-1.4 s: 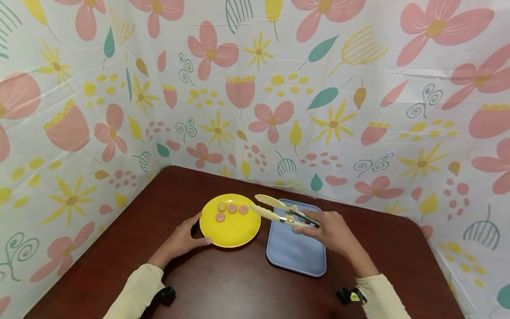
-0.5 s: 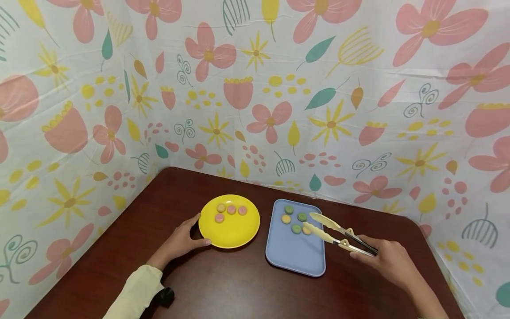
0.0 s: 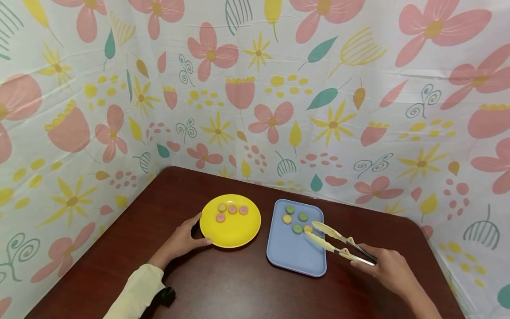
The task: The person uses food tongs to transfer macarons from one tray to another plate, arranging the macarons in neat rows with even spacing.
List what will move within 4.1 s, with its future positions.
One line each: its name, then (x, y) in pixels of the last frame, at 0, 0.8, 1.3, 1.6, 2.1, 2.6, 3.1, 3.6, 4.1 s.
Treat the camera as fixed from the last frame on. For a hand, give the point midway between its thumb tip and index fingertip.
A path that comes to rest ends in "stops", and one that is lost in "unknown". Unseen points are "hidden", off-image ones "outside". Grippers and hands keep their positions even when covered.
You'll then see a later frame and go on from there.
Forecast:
cream-tipped food tongs: (341, 245) (339, 244) (339, 244) (338, 244) (337, 237) (327, 232) (308, 226) (285, 221) (269, 224)
yellow macaron: (308, 229) (308, 229) (308, 229) (307, 228) (305, 219) (295, 214) (276, 211) (254, 210) (240, 216)
right hand: (361, 255) (359, 253) (358, 253) (358, 253) (356, 248) (346, 241) (329, 234) (306, 227) (289, 229)

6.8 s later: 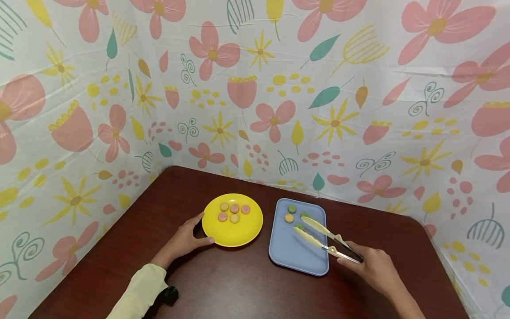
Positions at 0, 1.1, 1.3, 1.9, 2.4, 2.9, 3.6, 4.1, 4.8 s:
cream-tipped food tongs: (329, 243) (329, 245) (329, 245) (330, 245) (327, 234) (307, 228) (281, 226) (274, 225) (281, 224)
green macaron: (299, 228) (299, 228) (299, 228) (300, 226) (296, 215) (277, 214) (253, 215) (248, 215) (245, 218)
right hand: (347, 252) (348, 254) (348, 254) (348, 254) (344, 243) (329, 236) (302, 232) (294, 230) (301, 230)

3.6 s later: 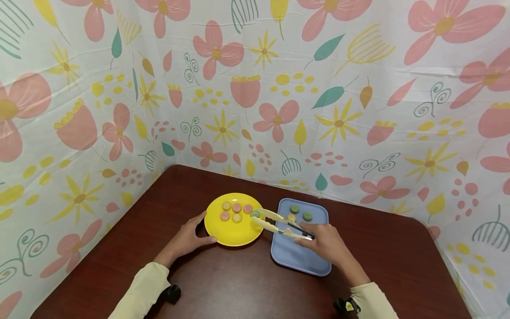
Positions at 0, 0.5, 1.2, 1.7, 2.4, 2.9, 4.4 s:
cream-tipped food tongs: (284, 226) (277, 225) (284, 224) (309, 227) (320, 232) (318, 232) (295, 227)
yellow macaron: (292, 217) (292, 217) (292, 217) (292, 217) (292, 217) (292, 218) (267, 213)
right hand: (305, 232) (297, 231) (304, 231) (330, 235) (339, 241) (337, 241) (316, 234)

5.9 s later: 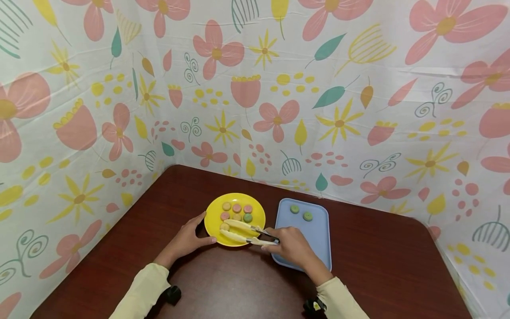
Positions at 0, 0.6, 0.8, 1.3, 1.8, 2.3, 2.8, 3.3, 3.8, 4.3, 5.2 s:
cream-tipped food tongs: (251, 234) (270, 226) (288, 224) (325, 226) (335, 230) (334, 230) (334, 231) (337, 229) (328, 226) (305, 228) (270, 232)
green macaron: (308, 216) (308, 216) (308, 216) (308, 216) (308, 216) (308, 216) (308, 216) (308, 213) (298, 208) (276, 214) (243, 222)
right hand: (270, 241) (290, 233) (307, 232) (342, 234) (354, 240) (352, 241) (353, 241) (355, 240) (347, 236) (326, 237) (290, 238)

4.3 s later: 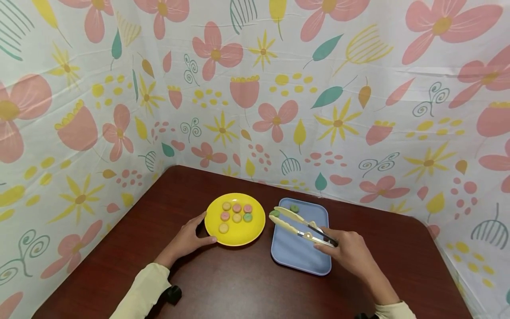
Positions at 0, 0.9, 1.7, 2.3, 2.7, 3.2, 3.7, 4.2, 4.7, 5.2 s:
cream-tipped food tongs: (304, 228) (270, 231) (264, 233) (297, 218) (314, 216) (319, 218) (321, 218) stops
green macaron: (275, 214) (243, 221) (237, 227) stops
right hand: (325, 236) (290, 238) (285, 239) (317, 227) (334, 224) (338, 225) (339, 226) stops

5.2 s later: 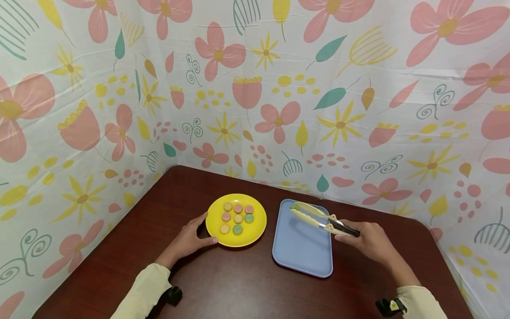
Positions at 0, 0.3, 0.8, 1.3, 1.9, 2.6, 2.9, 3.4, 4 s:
cream-tipped food tongs: (326, 221) (315, 222) (295, 227) (281, 230) (279, 232) (296, 229) (316, 231) (359, 236) (377, 243)
green macaron: (296, 206) (284, 209) (264, 217) (252, 222) (251, 226) (248, 230) stops
right hand: (344, 229) (336, 230) (316, 233) (301, 236) (299, 237) (315, 238) (334, 240) (374, 247) (392, 254)

